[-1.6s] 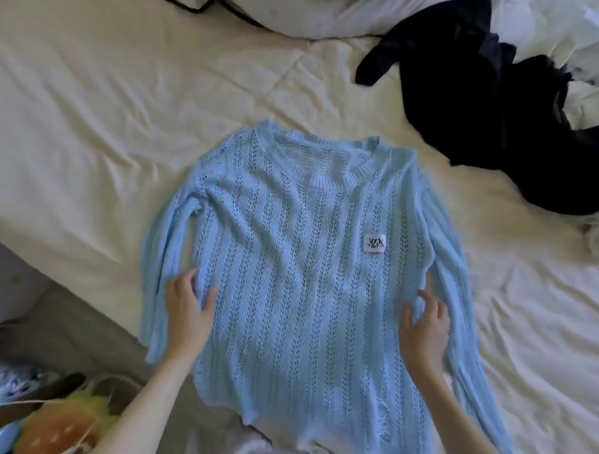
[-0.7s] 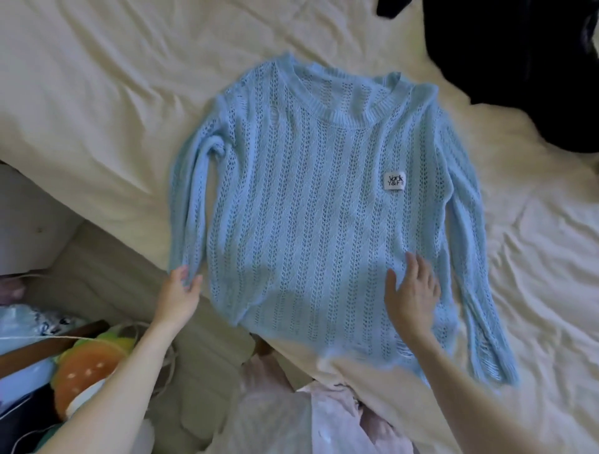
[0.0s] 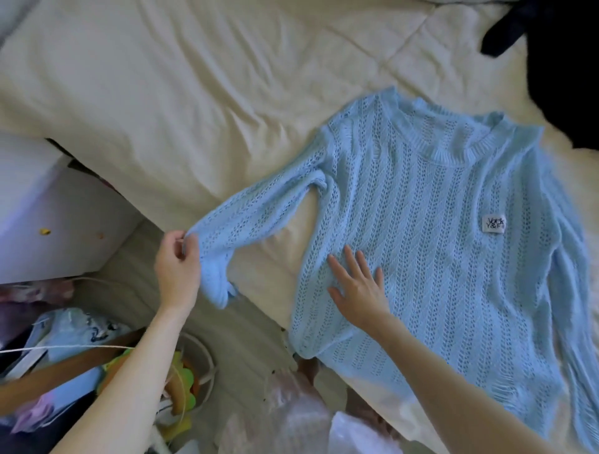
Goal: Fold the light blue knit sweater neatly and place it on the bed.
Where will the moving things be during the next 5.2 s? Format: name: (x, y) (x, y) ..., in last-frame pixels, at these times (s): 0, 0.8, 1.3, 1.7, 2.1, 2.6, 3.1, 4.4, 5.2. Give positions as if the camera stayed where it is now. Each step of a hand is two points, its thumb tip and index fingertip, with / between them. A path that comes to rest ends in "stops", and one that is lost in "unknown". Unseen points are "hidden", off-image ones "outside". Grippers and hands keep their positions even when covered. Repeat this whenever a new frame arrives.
light blue knit sweater: (431, 253) (437, 249) (444, 251) (431, 247) (437, 249) (444, 253) (434, 232) (421, 239) (432, 247)
left hand: (193, 234)/(194, 239) (366, 236)/(342, 214) (480, 303)/(490, 289) (405, 301)/(414, 278) (425, 320)/(434, 305) (391, 275)/(393, 261) (346, 192)/(332, 190) (400, 265)/(402, 238) (467, 312)/(468, 286)
right hand: (329, 282)/(329, 252) (422, 294)/(432, 265) (563, 298)/(517, 296) (460, 323)/(468, 286) (550, 317)/(543, 332) (534, 277)/(532, 267) (364, 120)/(375, 142) (446, 295)/(440, 267) (592, 310)/(595, 321)

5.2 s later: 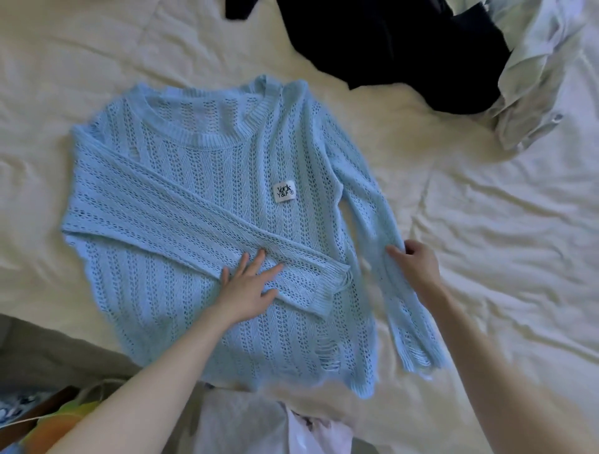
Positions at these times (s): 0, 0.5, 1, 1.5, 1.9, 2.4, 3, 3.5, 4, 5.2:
left hand: (277, 286)/(282, 258) (264, 227)/(270, 233) (215, 204)/(214, 201) (286, 119)/(292, 123) (276, 196)/(270, 183) (258, 259)/(261, 265) (166, 269)/(161, 265) (171, 268)/(179, 267) (138, 291)/(131, 286) (118, 307)/(105, 292)
right hand: (387, 246)/(391, 255) (278, 290)/(269, 287) (314, 203)/(302, 220) (344, 177)/(345, 175) (321, 239)/(326, 230) (256, 306)/(243, 299) (271, 246)/(269, 249) (272, 238)/(269, 247) (250, 270)/(251, 274) (278, 315)/(278, 313)

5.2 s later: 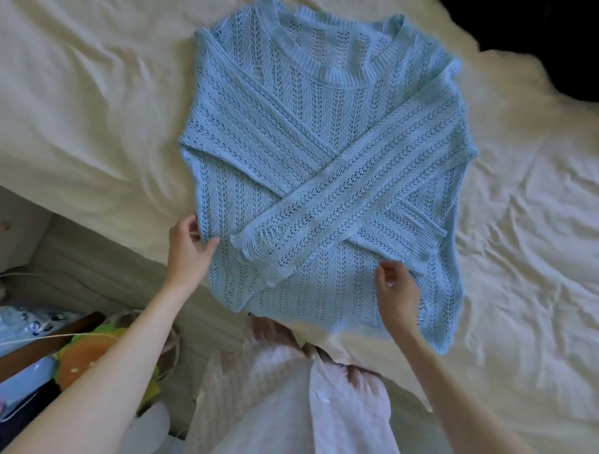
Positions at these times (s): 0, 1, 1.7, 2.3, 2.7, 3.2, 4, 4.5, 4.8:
light blue knit sweater: (328, 178) (350, 250) (376, 385) (369, 192) (353, 155) (341, 163) stops
left hand: (216, 235)/(202, 218) (199, 384)/(199, 375) outside/(153, 441) (138, 111)/(141, 113) (142, 44)/(157, 46) (308, 150)/(312, 116) (222, 218)/(203, 194) (212, 237)/(208, 235) (207, 238)/(205, 235)
right hand: (378, 267)/(376, 266) (476, 360)/(479, 357) (566, 441)/(573, 446) (578, 133)/(577, 131) (529, 67)/(511, 75) (370, 131)/(365, 103) (419, 211)/(428, 188) (325, 249)/(323, 217) (335, 260)/(333, 228)

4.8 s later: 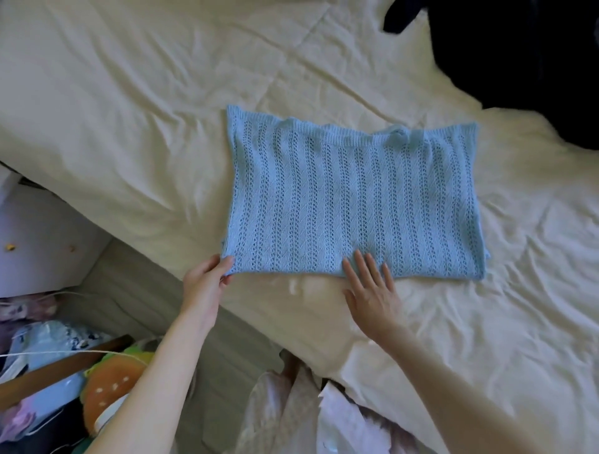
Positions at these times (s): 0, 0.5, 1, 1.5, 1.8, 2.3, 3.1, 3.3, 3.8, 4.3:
light blue knit sweater: (354, 201) (405, 197) (407, 192) (406, 202) (405, 205) (415, 268) (406, 219) (403, 228) (401, 225) (421, 250)
left hand: (232, 260)/(231, 257) (411, 188)/(402, 183) (378, 266)/(385, 236) (376, 262)/(375, 255) (380, 254)/(366, 251) (376, 298)/(365, 300) (373, 201)/(360, 209) (361, 224)/(352, 233) (369, 210)/(367, 216) (378, 240)/(382, 241)
right hand: (347, 290)/(346, 259) (450, 232)/(429, 231) (475, 237)/(482, 241) (476, 254)/(478, 264) (468, 253)/(462, 257) (501, 317)/(504, 322) (483, 224)/(484, 214) (479, 232)/(483, 218) (470, 224)/(471, 230) (509, 251)/(508, 247)

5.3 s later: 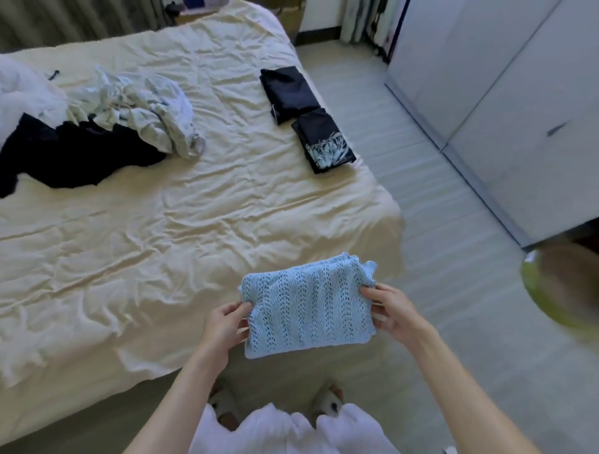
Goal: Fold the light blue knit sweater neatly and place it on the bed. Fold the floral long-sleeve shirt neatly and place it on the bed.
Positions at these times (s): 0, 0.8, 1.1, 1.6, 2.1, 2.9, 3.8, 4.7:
light blue knit sweater: (309, 306) (464, 179) (474, 137) (434, 91) (344, 68) (287, 89) (284, 84) (284, 84)
left hand: (252, 304)/(254, 304) (433, 167)/(438, 166) (450, 125)/(454, 126) (429, 93)/(432, 92) (341, 72)/(344, 68) (288, 91)/(288, 94) (442, 100)/(428, 131) (421, 299)/(399, 327)
right hand: (358, 292)/(354, 287) (517, 153)/(514, 150) (521, 107)/(516, 105) (457, 50)/(453, 51) (348, 28)/(348, 29) (278, 58)/(278, 59) (403, 92)/(378, 93) (377, 241)/(336, 235)

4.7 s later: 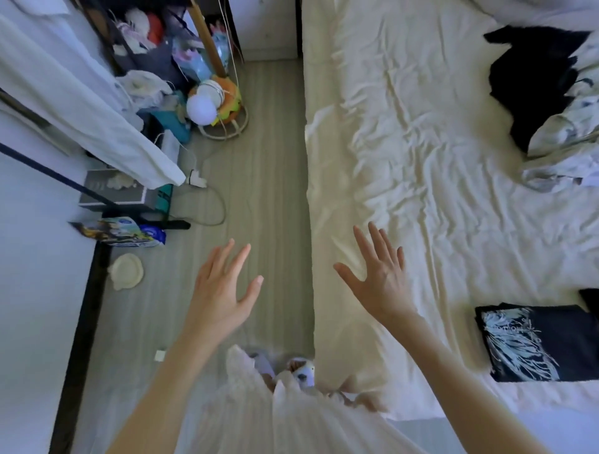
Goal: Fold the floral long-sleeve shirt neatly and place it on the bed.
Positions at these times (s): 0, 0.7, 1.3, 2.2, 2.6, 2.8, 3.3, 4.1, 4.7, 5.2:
pale green floral long-sleeve shirt: (566, 129) (566, 129) (566, 129) (537, 91) (482, 37) (461, 20) (412, 30) (405, 62) (396, 73) (404, 63)
left hand: (258, 275)/(245, 241) (292, 88)/(301, 73) (405, 101)/(420, 90) (397, 128)/(422, 115) (416, 62)/(413, 69) (388, 58)/(390, 57) (310, 41)/(311, 45) (346, 78)/(358, 74) (336, 88)/(351, 91) (385, 80)/(407, 88)
right hand: (335, 262)/(356, 224) (346, 111)/(376, 102) (479, 116)/(493, 128) (494, 122)/(486, 117) (411, 77)/(406, 75) (378, 64)/(373, 69) (367, 66)/(375, 84) (370, 102)/(368, 103) (412, 99)/(410, 106) (363, 105)/(363, 104)

